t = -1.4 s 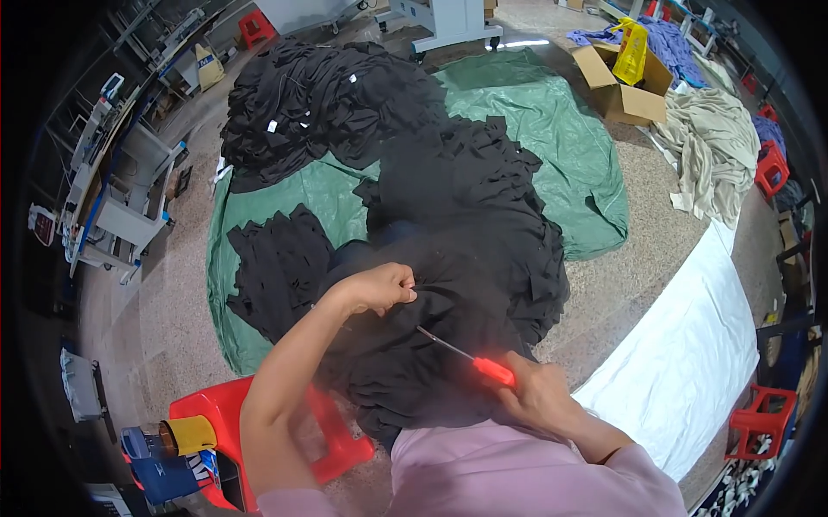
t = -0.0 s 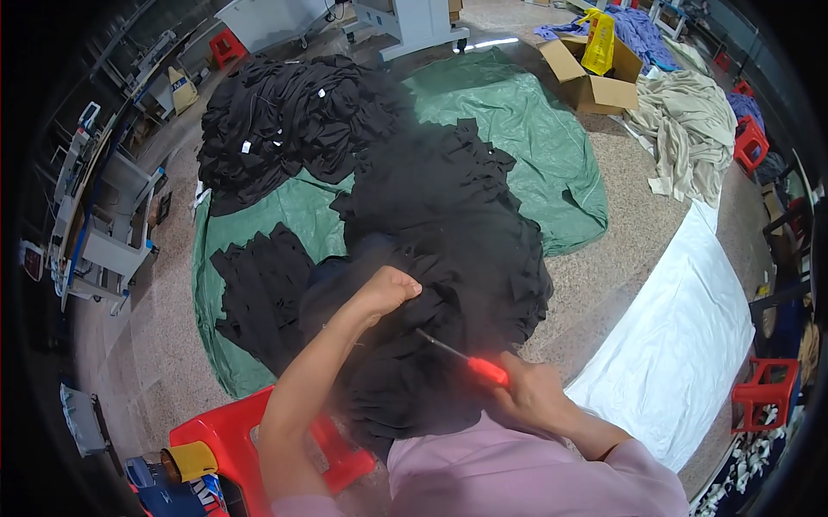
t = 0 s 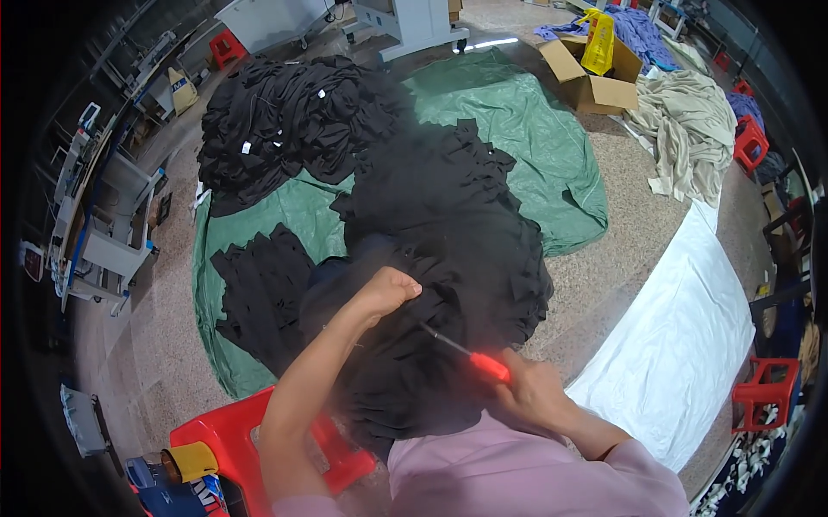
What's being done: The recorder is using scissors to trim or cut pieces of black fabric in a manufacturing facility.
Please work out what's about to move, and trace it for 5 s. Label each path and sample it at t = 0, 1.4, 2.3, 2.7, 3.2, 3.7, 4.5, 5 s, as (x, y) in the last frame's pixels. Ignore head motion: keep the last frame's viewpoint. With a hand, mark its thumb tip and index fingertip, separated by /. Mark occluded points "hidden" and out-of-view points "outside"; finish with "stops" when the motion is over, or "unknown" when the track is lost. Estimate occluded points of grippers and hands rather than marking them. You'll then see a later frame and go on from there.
red-handled thread trimmer: (476, 358) (545, 289) (499, 310) (491, 338) (452, 181) (453, 346) (481, 330) (488, 318)
black garment: (409, 328) (224, 253) (270, 296) stops
black garment: hidden (413, 358) (413, 358) (410, 357) (426, 300) (418, 335) (423, 333) (430, 329)
left hand: (419, 289)/(419, 298) (103, 162)/(96, 156) (386, 380)/(380, 372) (459, 408)/(455, 398) (373, 301)/(379, 302) (374, 305)/(377, 304) (369, 290)/(387, 297) (420, 288)/(420, 267)
right hand: (497, 379)/(503, 360) (543, 309)/(546, 299) (501, 349)/(508, 295) (506, 362)/(494, 314) (466, 217)/(473, 182) (462, 366)/(471, 345) (477, 351)/(487, 337) (488, 335)/(499, 324)

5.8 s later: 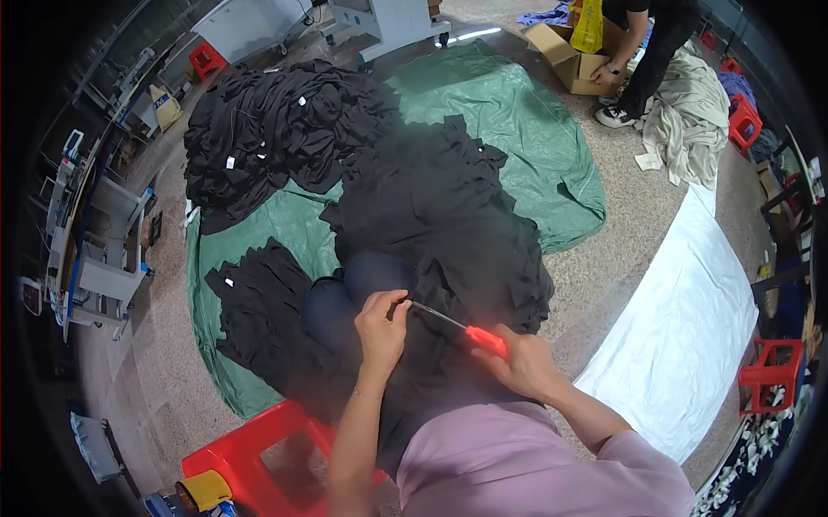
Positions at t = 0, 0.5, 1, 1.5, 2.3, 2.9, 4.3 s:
red-handled thread trimmer: (495, 322) (498, 317) (482, 314) (500, 308) (520, 280) (468, 241) (487, 318)
black garment: (430, 343) (433, 327) (434, 327) (424, 337) (429, 356) (424, 321) (406, 341)
left hand: (406, 301)/(401, 292) (423, 279)/(420, 270) (416, 274)/(419, 269) (391, 269)/(399, 260) (369, 327)/(371, 324) (434, 332)/(416, 299) (468, 332)/(436, 301)

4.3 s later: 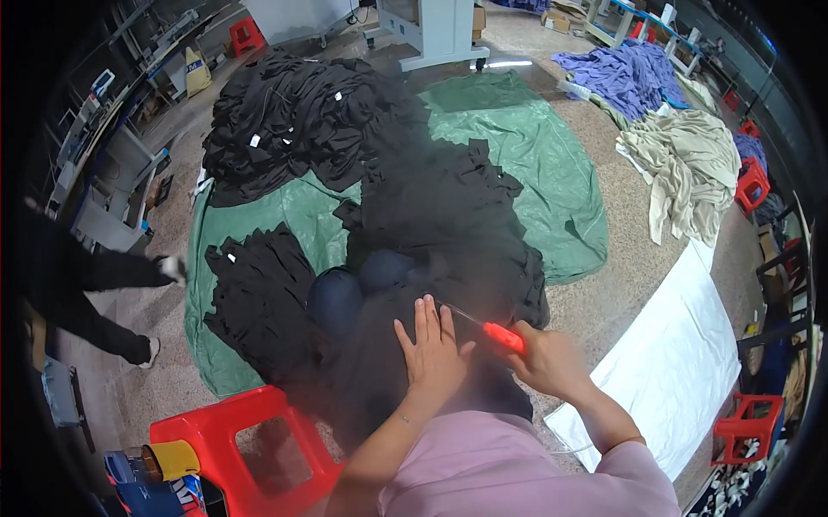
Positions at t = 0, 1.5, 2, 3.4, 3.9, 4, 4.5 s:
red-handled thread trimmer: (492, 330) (552, 309) (522, 284) (508, 320) (547, 292) (571, 268) (542, 81)
black garment: (408, 343) (384, 329) (106, 226) (262, 303) stops
black garment: hidden hidden hidden (461, 265) (476, 266) (499, 278) (464, 158)
left hand: (469, 343)/(443, 308) (391, 247)/(384, 236) unknown
right hand: (511, 356)/(522, 337) (544, 326)/(551, 318) (516, 305)/(519, 292) (496, 346)/(517, 317) (531, 326)/(545, 291) (554, 309)/(563, 265) (561, 177)/(543, 80)

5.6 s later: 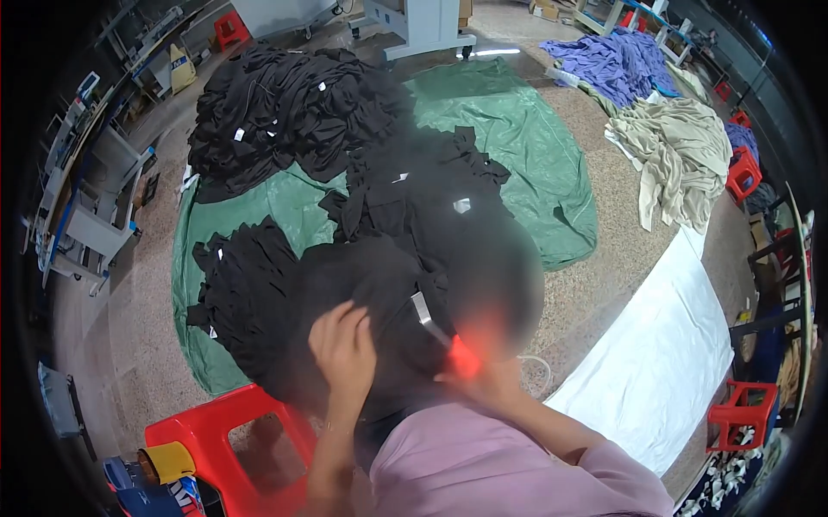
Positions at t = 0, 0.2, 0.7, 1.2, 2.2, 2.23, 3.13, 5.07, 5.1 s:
red-handled thread trimmer: (455, 346) (464, 330) (562, 305) (495, 318) (470, 380) (474, 381) hidden (471, 398) (474, 394)
black garment: (375, 323) (372, 330) (418, 326) (394, 337) (376, 340) (377, 339) hidden (385, 337) (385, 338)
left hand: (364, 322)/(360, 313) (409, 285)/(418, 267) (327, 262)/(328, 263) (331, 352)/(327, 342) (402, 372)/(396, 353) (402, 372)/(397, 355) (351, 331)/(350, 334) (389, 345)/(388, 346) (388, 346)/(388, 346)
right hand: (449, 369)/(469, 317) (478, 347)/(478, 307) (539, 325)/(537, 310) (503, 340)/(501, 308) (487, 403)/(486, 379) (488, 402)/(485, 377) (412, 428)/(410, 397) (483, 412)/(489, 397) (483, 409)/(489, 395)

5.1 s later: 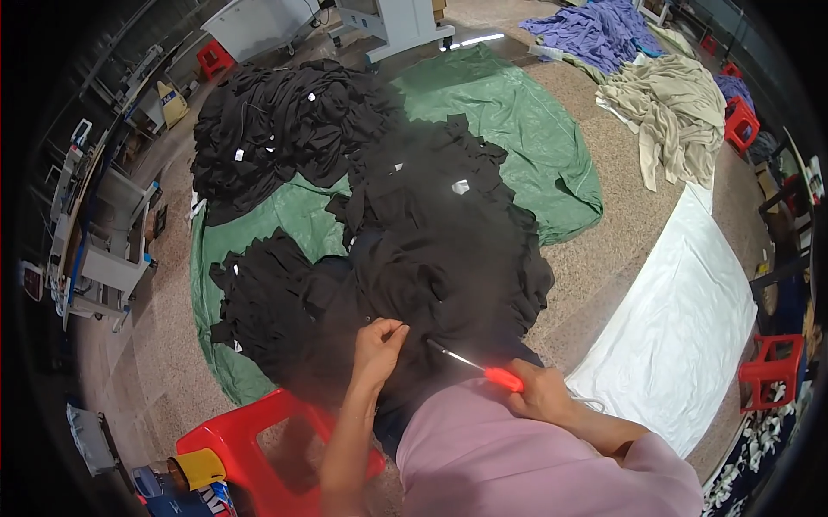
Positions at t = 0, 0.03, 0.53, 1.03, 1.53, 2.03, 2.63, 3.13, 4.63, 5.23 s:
red-handled thread trimmer: (490, 374) (493, 369) (493, 343) (468, 356) (472, 363) (462, 361) (442, 349) hidden (485, 323) (554, 281)
black garment: (401, 323) (401, 323) (405, 321) (404, 320) (399, 326) (398, 328) hidden hidden (398, 328) (431, 321)
left hand: (405, 330)/(405, 331) (404, 331)/(405, 331) (391, 335)/(385, 328) (398, 331)/(388, 318) (374, 331)/(373, 327) (371, 335)/(372, 333) (373, 289)/(366, 284) (378, 285)/(358, 273) (382, 275)/(371, 269) (471, 294)/(458, 251)
right hand: (504, 387)/(508, 371) (503, 383)/(509, 369) (491, 360)/(500, 345) (478, 372)/(488, 356) (492, 377)/(488, 359) (484, 378)/(485, 360) (448, 369)/(455, 355) (455, 362)/(457, 349) (481, 338)/(496, 329) (541, 292)/(552, 288)

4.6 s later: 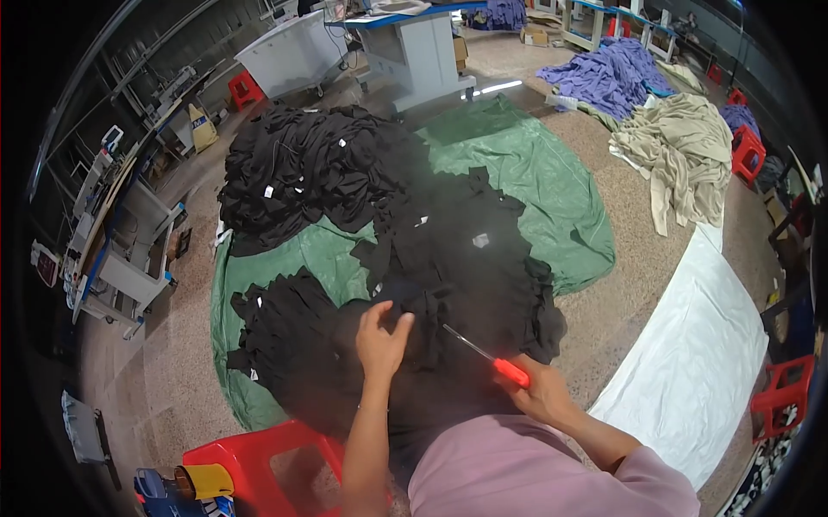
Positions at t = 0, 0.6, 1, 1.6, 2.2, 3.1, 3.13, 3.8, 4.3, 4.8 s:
red-handled thread trimmer: (499, 364) (565, 326) (548, 343) (554, 322) (505, 316) (511, 318) (506, 319) (533, 337) (521, 327) (586, 305)
black garment: (417, 368) (451, 362) (438, 356) (278, 331) (156, 293) (175, 333) (188, 344) (309, 352) (295, 319) (295, 319)
left hand: (404, 318)/(395, 312) (487, 338)/(477, 298) (503, 359)/(504, 328) (148, 207)/(140, 205) (75, 244)/(72, 246) (143, 394)/(135, 394) (169, 408)/(161, 409) (371, 376)/(355, 376) (254, 318)/(247, 317) (303, 320)/(300, 315)
right hand: (496, 378)/(509, 370) (553, 336)/(563, 332) (545, 357)/(553, 352) (549, 340)/(552, 332) (502, 330)/(505, 322) (507, 334)/(511, 328) (504, 333)/(507, 327) (528, 349)/(531, 343) (516, 339)/(520, 330) (572, 320)/(582, 308)

